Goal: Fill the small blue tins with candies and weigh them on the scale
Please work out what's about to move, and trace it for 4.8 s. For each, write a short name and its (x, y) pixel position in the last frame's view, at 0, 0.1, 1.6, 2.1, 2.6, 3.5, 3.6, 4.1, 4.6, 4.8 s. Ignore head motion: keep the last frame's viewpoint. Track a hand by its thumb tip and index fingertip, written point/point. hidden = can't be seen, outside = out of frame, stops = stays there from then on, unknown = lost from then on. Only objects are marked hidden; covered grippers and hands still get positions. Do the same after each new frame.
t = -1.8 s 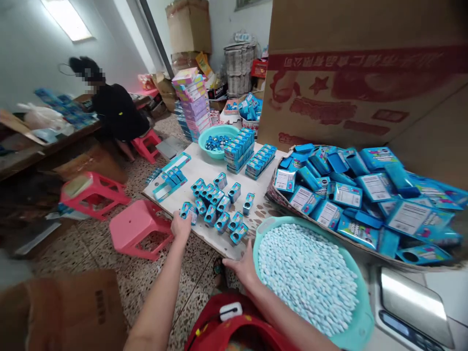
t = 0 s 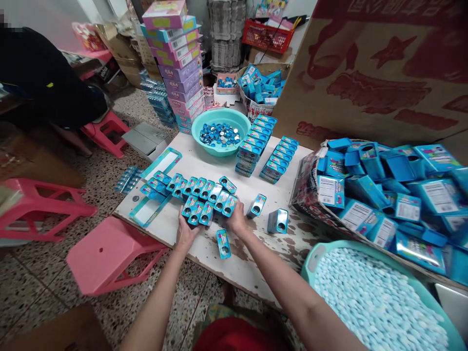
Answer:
bunch of small blue tins: (208, 201) (207, 199) (205, 172) stops
row of three small blue tins: hidden hidden (252, 201) (208, 200) stops
left hand: (204, 225)/(181, 208) (203, 223)/(181, 206) (242, 208)/(240, 191) unknown

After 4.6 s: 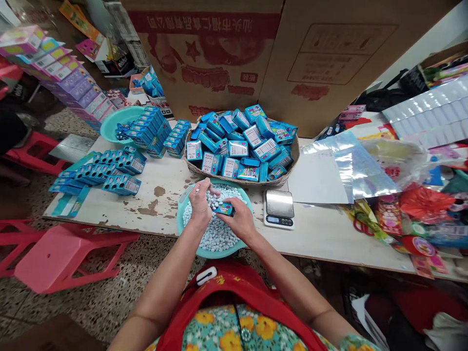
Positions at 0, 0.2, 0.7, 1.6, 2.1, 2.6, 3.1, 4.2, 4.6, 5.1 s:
small blue tin: (224, 209) (227, 208) (228, 206) (239, 206) (224, 214) (222, 211) (223, 211) (254, 206) (290, 198) (287, 199)
left hand: (210, 179)/(210, 188) (212, 180)/(213, 188) (215, 181)/(217, 187) (222, 202)/(220, 201) (208, 185)/(208, 191) (209, 183)/(208, 189) (211, 182)/(211, 188) (220, 186)/(217, 187) (228, 200)/(218, 195) (221, 197)/(219, 199)
right hand: (218, 213)/(222, 203) (220, 213)/(224, 203) (222, 211)/(224, 201) (234, 210)/(239, 200) (219, 218)/(222, 207) (218, 215)/(222, 205) (218, 214)/(222, 204) (252, 211)/(257, 201) (288, 198)/(296, 193) (252, 162)/(250, 155)

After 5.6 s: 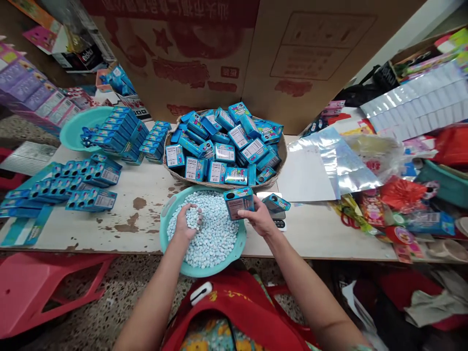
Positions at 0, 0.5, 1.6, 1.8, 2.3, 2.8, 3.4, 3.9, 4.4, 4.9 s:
small blue tin: (239, 203) (215, 222) (210, 220) (210, 219) (212, 218) (229, 226) (219, 224) (213, 225) stops
left hand: (192, 205)/(193, 208) (189, 196)/(191, 203) (189, 195)/(192, 204) (188, 195)/(193, 208) (192, 196)/(199, 203) (220, 208)/(218, 204) (196, 201)/(197, 205) (190, 192)/(193, 203) (193, 192)/(195, 203) (196, 194)/(198, 203)
right hand: (240, 211)/(243, 197) (211, 231)/(217, 217) (208, 229)/(211, 216) (208, 228)/(210, 216) (211, 226)/(212, 215) (227, 235)/(232, 223) (216, 232)/(221, 221) (209, 231)/(212, 219) stops

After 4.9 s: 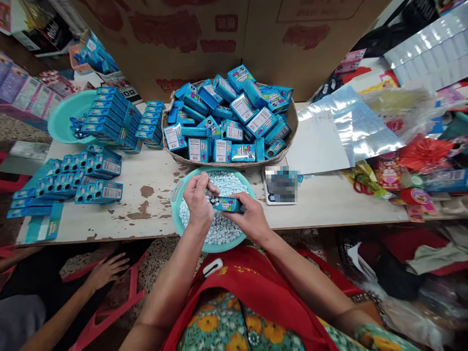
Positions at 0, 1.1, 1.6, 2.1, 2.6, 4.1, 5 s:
small blue tin: (284, 181) (284, 181) (284, 181) (284, 181) (288, 175) (147, 191) (150, 190)
small blue tin: (226, 205) (236, 201) (292, 219) (277, 211) (275, 210) (271, 210) (285, 178)
left hand: (206, 173)/(209, 182) (231, 171)/(229, 179) (225, 186)/(221, 190) (221, 193)/(223, 192) (218, 194)/(219, 191) (152, 194)/(139, 194) (221, 193)/(219, 194)
right hand: (224, 212)/(227, 200) (231, 209)/(236, 194) (287, 225)/(291, 215) (277, 219)/(281, 206) (289, 176)/(297, 169) (270, 215)/(274, 207) (310, 183)/(315, 178)

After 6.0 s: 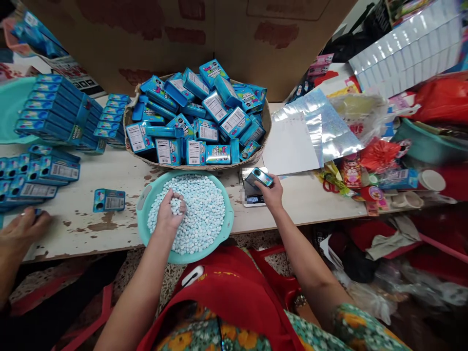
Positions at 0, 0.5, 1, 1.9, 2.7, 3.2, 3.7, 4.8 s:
small blue tin: (260, 178) (204, 205) (202, 207) (264, 178) (261, 182) stops
small blue tin: (162, 132) (162, 132) (162, 132) (166, 128) (222, 219) (180, 223) (203, 214) (177, 224)
left hand: (174, 188)/(176, 196) (167, 177)/(176, 191) (146, 179)/(162, 197) (154, 139)/(157, 124) (193, 200)/(185, 196) (177, 194)/(175, 196) (160, 191)/(163, 196) (138, 202)/(143, 207)
right hand: (258, 182)/(267, 174) (197, 214)/(201, 199) (199, 216)/(203, 201) (264, 179)/(279, 169) (223, 214)/(220, 205) (177, 220)/(186, 207) (198, 225)/(204, 208) (166, 236)/(173, 220)

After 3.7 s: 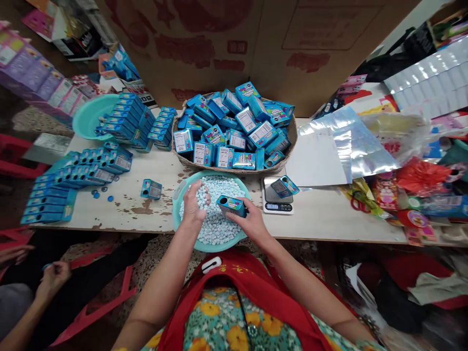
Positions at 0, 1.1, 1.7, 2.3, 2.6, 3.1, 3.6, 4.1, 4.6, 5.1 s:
small blue tin: (232, 206) (208, 212) (219, 205) (230, 200) (244, 197) (238, 205) (220, 204) (219, 201) (219, 200) (223, 199)
left hand: (202, 181)/(202, 185) (191, 184)/(192, 190) (200, 182)/(202, 185) (196, 185)/(198, 186) (222, 192)/(217, 189) (206, 191)/(206, 198) (193, 186)/(196, 190) (196, 177)/(198, 182) (197, 173)/(202, 186) (208, 170)/(208, 186)
right hand: (228, 213)/(233, 201) (202, 217)/(208, 206) (215, 211)/(217, 199) (229, 207)/(229, 195) (241, 205)/(243, 193) (237, 213)/(239, 201) (217, 211)/(217, 200) (217, 207)/(218, 197) (217, 205)/(218, 194) (217, 205)/(220, 193)

